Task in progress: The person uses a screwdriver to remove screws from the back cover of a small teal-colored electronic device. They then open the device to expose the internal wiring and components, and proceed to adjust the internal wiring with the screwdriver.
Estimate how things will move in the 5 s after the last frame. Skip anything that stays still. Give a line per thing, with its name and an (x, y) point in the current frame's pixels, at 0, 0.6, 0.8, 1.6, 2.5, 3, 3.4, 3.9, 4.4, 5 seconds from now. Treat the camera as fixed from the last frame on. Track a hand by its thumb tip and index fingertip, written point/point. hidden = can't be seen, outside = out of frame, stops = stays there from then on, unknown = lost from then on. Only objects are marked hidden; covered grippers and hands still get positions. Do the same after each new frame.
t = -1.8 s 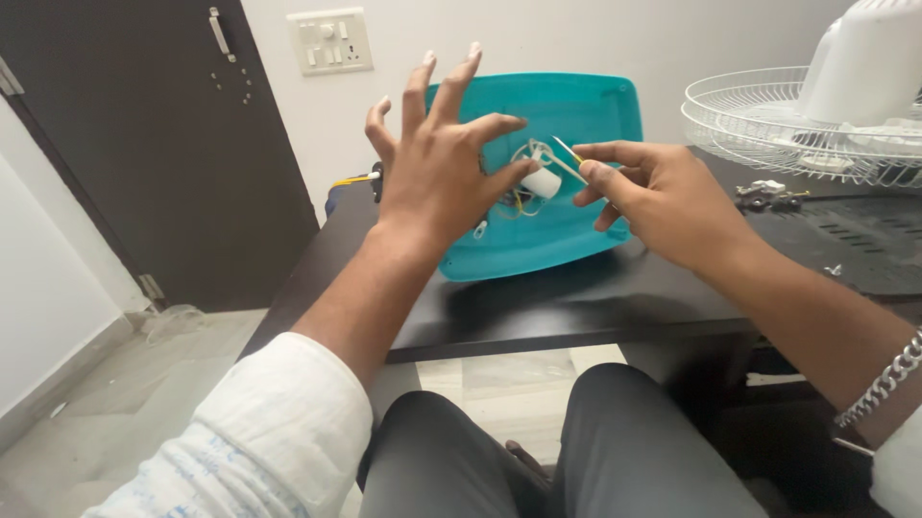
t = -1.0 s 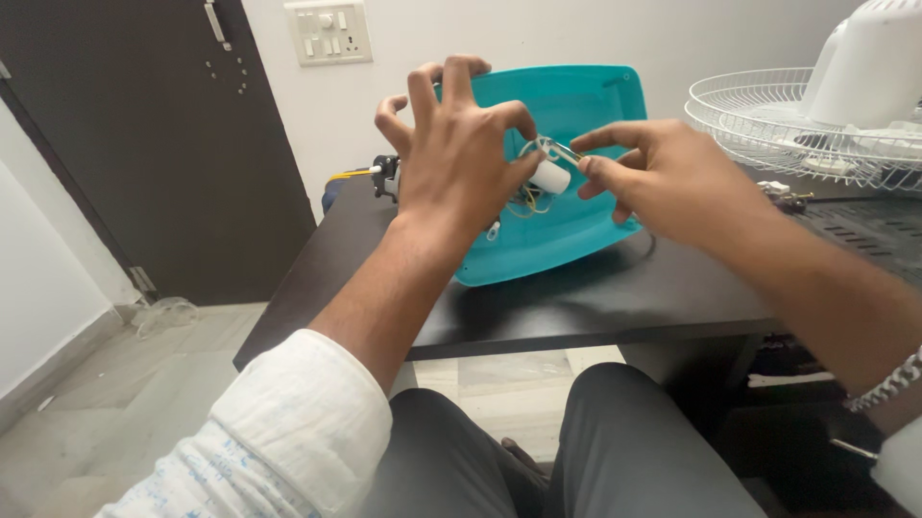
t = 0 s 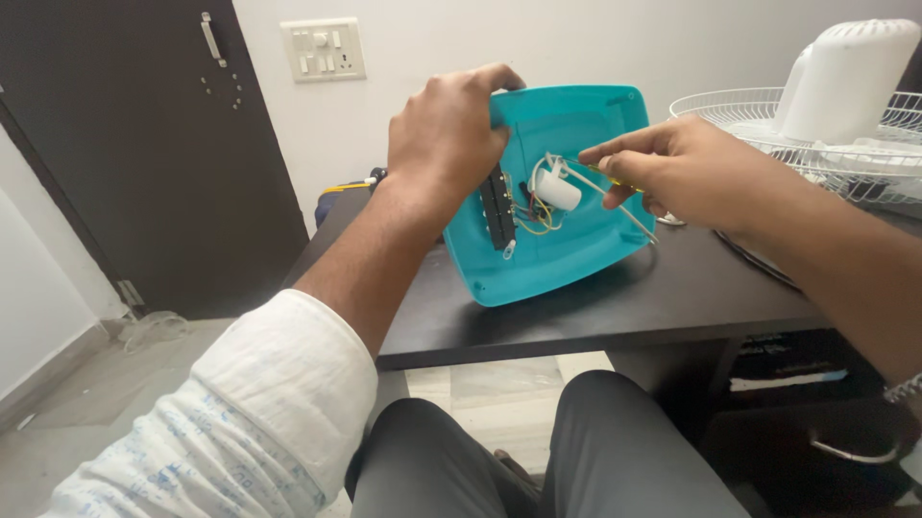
teal plastic fan base with wiring: (547, 191) (552, 190) (546, 188) (520, 185) (521, 181) (515, 181) stops
yellow screwdriver: (608, 176) (611, 166) (619, 161) hidden (599, 148) (646, 185) (587, 165) (579, 173) (578, 170) (584, 138)
left hand: (489, 126)/(513, 88) (495, 117)/(518, 85) (500, 103)/(520, 83) (464, 105)/(483, 88) (476, 105)/(477, 86) (480, 98)/(475, 88) (479, 96)/(473, 91) (475, 99)/(472, 93) (478, 97)/(474, 91) (475, 99)/(480, 91)
right hand: (605, 168)/(587, 165) (612, 165)/(596, 178) (599, 162)/(583, 189) (572, 151)/(591, 165) (595, 169)/(599, 149) (627, 151)/(579, 179) (564, 147)/(535, 169) (555, 153)/(533, 175) (554, 152)/(534, 175) (551, 145)/(544, 166)

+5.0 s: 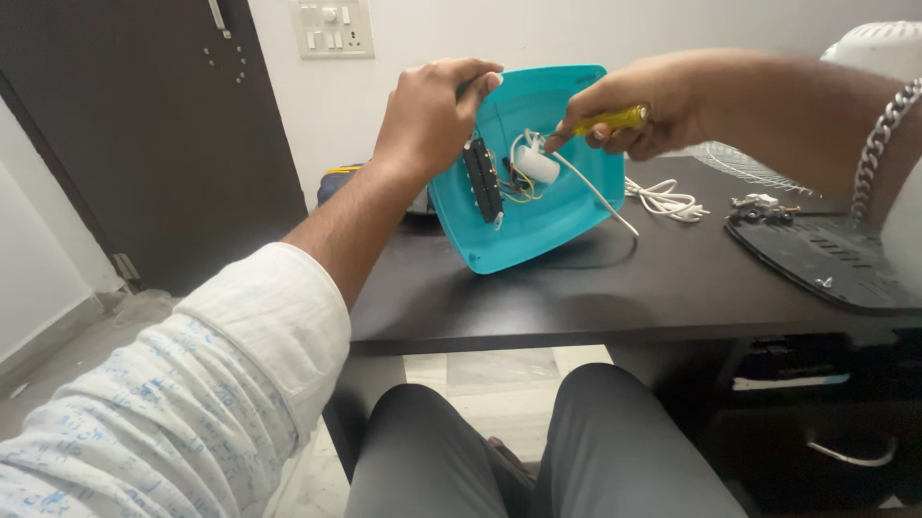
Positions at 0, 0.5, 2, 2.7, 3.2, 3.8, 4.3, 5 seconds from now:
yellow screwdriver: (601, 122) hidden (642, 152) (607, 155) (601, 155) (596, 139) (592, 131) (593, 126)
left hand: (494, 76)/(498, 69) (488, 76)/(491, 69) (531, 166)/(533, 129) (536, 155)/(533, 139) (533, 158)/(536, 132) (530, 156)/(536, 136) (530, 154)/(535, 134) (530, 152)/(536, 128)
right hand: (567, 128)/(558, 150) (586, 137)/(611, 143) (635, 173)/(634, 139) (594, 165)/(597, 142) (590, 165)/(596, 142) (584, 152)/(594, 133) (581, 149)/(598, 128) (574, 133)/(585, 120)

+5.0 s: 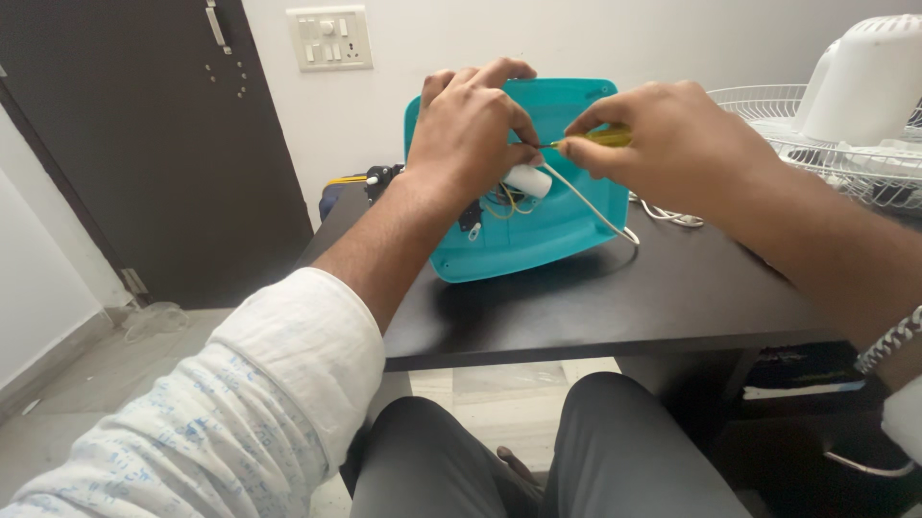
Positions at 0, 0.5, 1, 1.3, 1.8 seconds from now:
yellow screwdriver: (594, 140) (570, 150) (576, 144) (579, 148) (587, 137)
left hand: (531, 166)/(536, 142) (472, 94)/(455, 73) (478, 99)/(472, 93) stops
right hand: (574, 147)/(585, 133) (571, 142)/(585, 150) (590, 139)/(591, 152) (586, 147)/(590, 148) (593, 151)/(587, 136)

